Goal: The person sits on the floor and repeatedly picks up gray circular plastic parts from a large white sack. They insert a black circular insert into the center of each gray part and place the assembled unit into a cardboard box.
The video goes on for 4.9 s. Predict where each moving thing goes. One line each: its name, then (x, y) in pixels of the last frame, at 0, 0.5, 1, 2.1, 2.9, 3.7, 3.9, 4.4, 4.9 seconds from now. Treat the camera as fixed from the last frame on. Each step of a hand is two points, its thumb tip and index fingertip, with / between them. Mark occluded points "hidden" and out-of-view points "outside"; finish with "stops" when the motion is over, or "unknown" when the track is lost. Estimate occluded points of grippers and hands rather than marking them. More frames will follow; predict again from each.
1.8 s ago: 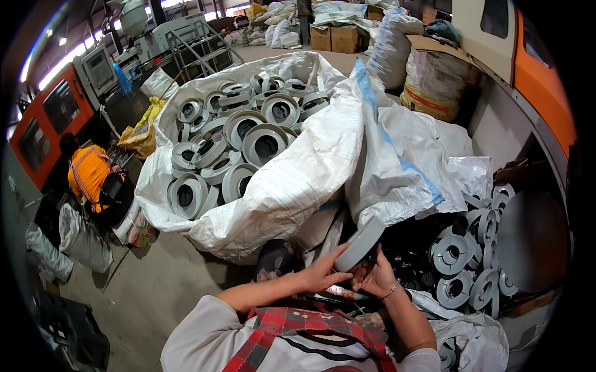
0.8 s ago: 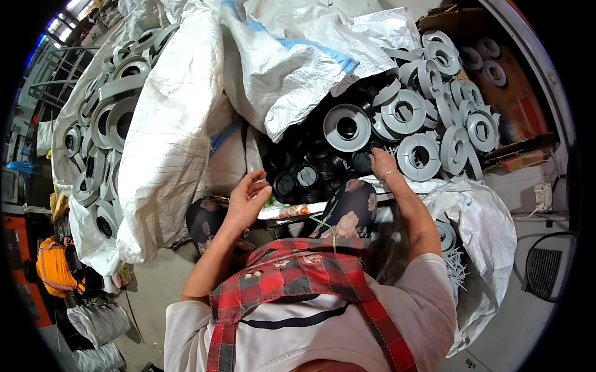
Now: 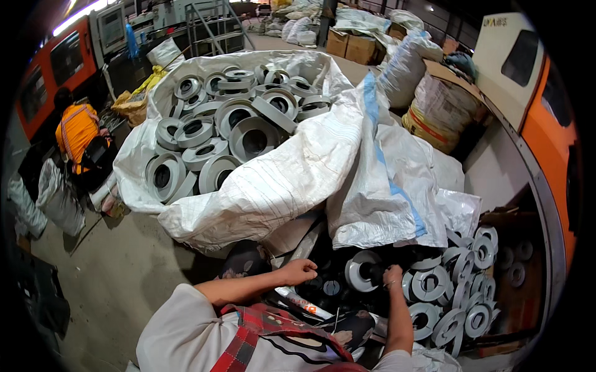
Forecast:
gray plastic ring: (363, 272) (354, 280) (353, 268) (312, 281) (265, 100) hidden hidden hidden hidden
black round insert: (375, 275) (370, 284) (378, 286) (329, 282) hidden hidden hidden hidden hidden
gray plastic ring: hidden hidden hidden hidden hidden (385, 281) (335, 279) (317, 293) (317, 296)
black round insert: hidden hidden hidden hidden hidden hidden hidden (368, 281) (381, 274)
left hand: (314, 276)/(314, 267) (343, 286)/(337, 269) (356, 260)/(346, 255) (317, 275)/(325, 273) (282, 135)/(249, 97) (328, 275)/(330, 273) (327, 264)/(331, 268) (309, 287)/(303, 266) (299, 316)/(313, 302)
right hand: (385, 272)/(388, 271) (378, 281)/(380, 279) (384, 277)/(386, 278) (319, 291)/(333, 267) (371, 288)/(389, 273) (368, 302)/(380, 282) (326, 309)/(327, 284) (363, 291)/(378, 276) (375, 273)/(381, 273)

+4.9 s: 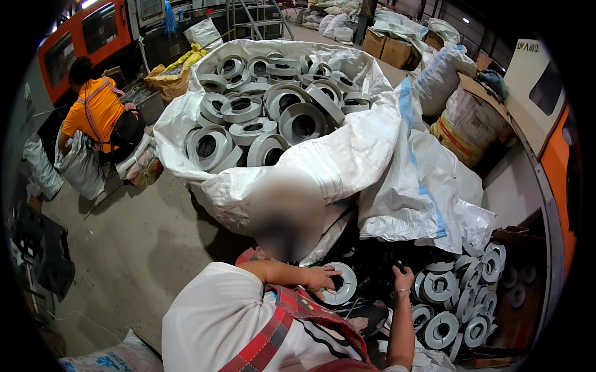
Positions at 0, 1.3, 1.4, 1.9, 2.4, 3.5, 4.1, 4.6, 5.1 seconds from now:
gray plastic ring: (336, 283) (349, 256) (345, 248) (346, 193) hidden hidden hidden hidden hidden
black round insert: (399, 270) (360, 262) (354, 253) hidden hidden hidden hidden hidden hidden
left hand: (317, 300)/(332, 289) (349, 257)/(350, 255) (348, 255)/(348, 246) (347, 209)/(344, 186) (333, 200)/(342, 181) (387, 184)/(388, 175) (381, 192)/(378, 185) (315, 271)/(330, 250) (326, 281)/(322, 267)
right hand: (394, 267)/(398, 268) (355, 263)/(357, 259) (354, 262)/(348, 268) (353, 260)/(340, 270) (462, 288)/(470, 297) (464, 300)/(484, 296) (446, 296)/(455, 291) (419, 277)/(434, 270) (373, 240)/(385, 243)

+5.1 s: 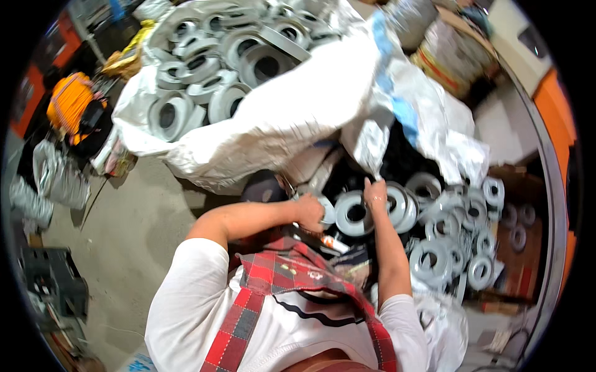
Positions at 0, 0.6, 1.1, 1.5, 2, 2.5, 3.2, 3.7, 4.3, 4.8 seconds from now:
gray plastic ring: (317, 210) (320, 171) (302, 141) (245, 71) (285, 72) (331, 172) (319, 181) (358, 158) (333, 182) (313, 189)
gray plastic ring: (355, 213) (355, 213) (355, 213) (355, 213) (355, 213) (355, 213) (355, 213) (355, 213) (355, 213) (344, 220)
gray plastic ring: (391, 205) (391, 205) (391, 205) (391, 205) (393, 209) (385, 220) stops
white sack with blue stripe: (405, 112) (403, 126) (406, 116) (406, 116) (406, 116) (406, 116) (401, 136) (405, 116) stops
left hand: (321, 230)/(315, 215) (315, 162)/(319, 168) (307, 139)/(306, 127) (242, 107)/(230, 66) (280, 93)/(275, 74) (329, 174)/(328, 172) (323, 187)/(321, 179) (359, 163)/(356, 141) (336, 197)/(332, 187) (316, 195)/(310, 187)
right hand: (365, 179)/(378, 181) (371, 186)/(376, 184) (348, 179)/(356, 173) (374, 192)/(373, 187) (393, 230)/(393, 226) (398, 186)/(405, 186) (368, 184)/(372, 183) (389, 190)/(399, 187) (371, 209)/(380, 199) (357, 201)/(359, 200)

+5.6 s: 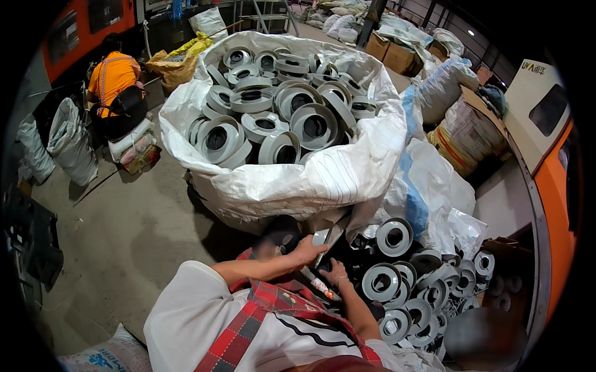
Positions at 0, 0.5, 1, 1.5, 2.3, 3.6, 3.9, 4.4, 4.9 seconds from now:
gray plastic ring: (321, 244) (323, 243) (338, 250) (338, 241) hidden (289, 93) stops
black round insert: hidden (364, 253) (344, 257) (350, 250) hidden (289, 90) stops
gray plastic ring: (394, 237) (394, 237) (394, 237) (394, 237) (393, 234) (344, 256) (334, 267) (345, 244) hidden
black round insert: hidden hidden hidden hidden hidden (353, 263) (340, 272) hidden hidden
left hand: (327, 246)/(320, 242) (332, 246)/(326, 246) (337, 255)/(336, 253) (341, 263)/(341, 257) (345, 241)/(338, 236) (346, 256)/(346, 252) (341, 256)/(341, 259) (349, 263)/(349, 249) (366, 194)/(373, 170)
right hand: (322, 272)/(333, 260) (361, 255)/(365, 254) (337, 268)/(351, 245) (351, 254)/(334, 271) (372, 244)/(383, 239) (342, 273)/(361, 251) (341, 285)/(344, 258) (356, 258)/(350, 257) (374, 286)/(390, 272)

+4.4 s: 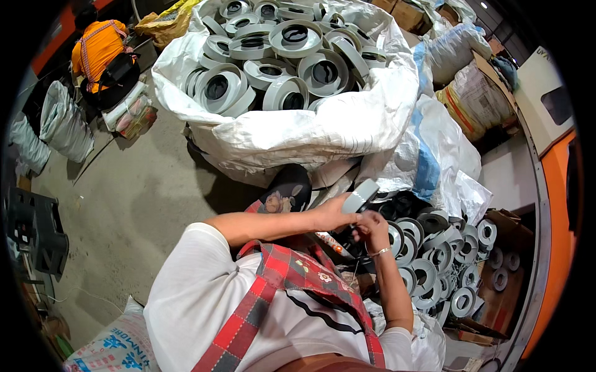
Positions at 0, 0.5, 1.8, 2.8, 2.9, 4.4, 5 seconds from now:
gray plastic ring: (389, 239) (383, 238) (354, 213) (377, 205) (382, 208) hidden hidden
gray plastic ring: (403, 246) (403, 246) hidden hidden hidden (376, 244) (352, 215)
left hand: (362, 218)/(361, 203) (388, 145)/(395, 120) (359, 202)/(359, 208) (364, 234)/(370, 195) (365, 239)/(379, 197) (374, 232)/(375, 228) (355, 206)/(358, 210)
right hand: (369, 213)/(361, 211) (382, 242)/(398, 229) (369, 214)/(373, 205) (387, 210)/(370, 204) (395, 211)/(374, 203) (401, 235)/(404, 233) (372, 230)/(382, 223)

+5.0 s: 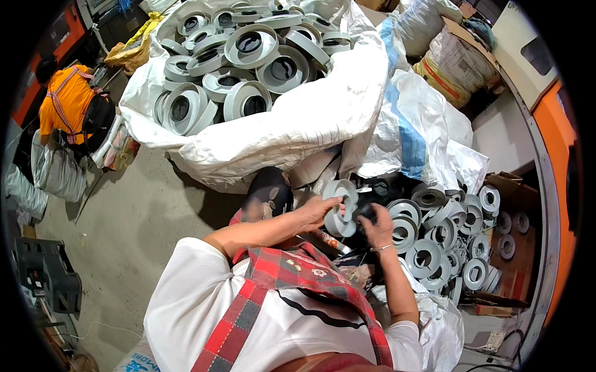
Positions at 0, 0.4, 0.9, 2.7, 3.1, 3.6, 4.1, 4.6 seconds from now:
gray plastic ring: (340, 207) (341, 211) (335, 222) hidden hidden hidden hidden hidden
black round insert: (367, 213) (350, 215) (347, 226) hidden hidden hidden hidden hidden
gray plastic ring: hidden hidden hidden (323, 192) (341, 197) (339, 196) hidden hidden
black round insert: hidden hidden hidden (376, 186) (356, 198) (350, 203) hidden hidden
gray plastic ring: (400, 232) (400, 232) (400, 232) (400, 232) (400, 232) (400, 232) (400, 232) (374, 207)
left hand: (339, 198)/(343, 202) (343, 207)/(344, 207) (338, 218)/(342, 217) (328, 182)/(327, 188) (345, 192)/(346, 194) (345, 196)/(345, 194) (369, 70)/(364, 32) (351, 201)/(344, 198)
right hand: (363, 220)/(372, 211) (347, 230)/(358, 200) (348, 236)/(341, 224) (369, 190)/(387, 181) (348, 211)/(363, 186) (351, 200)/(354, 208) (376, 199)/(386, 199) (360, 231)/(370, 215)

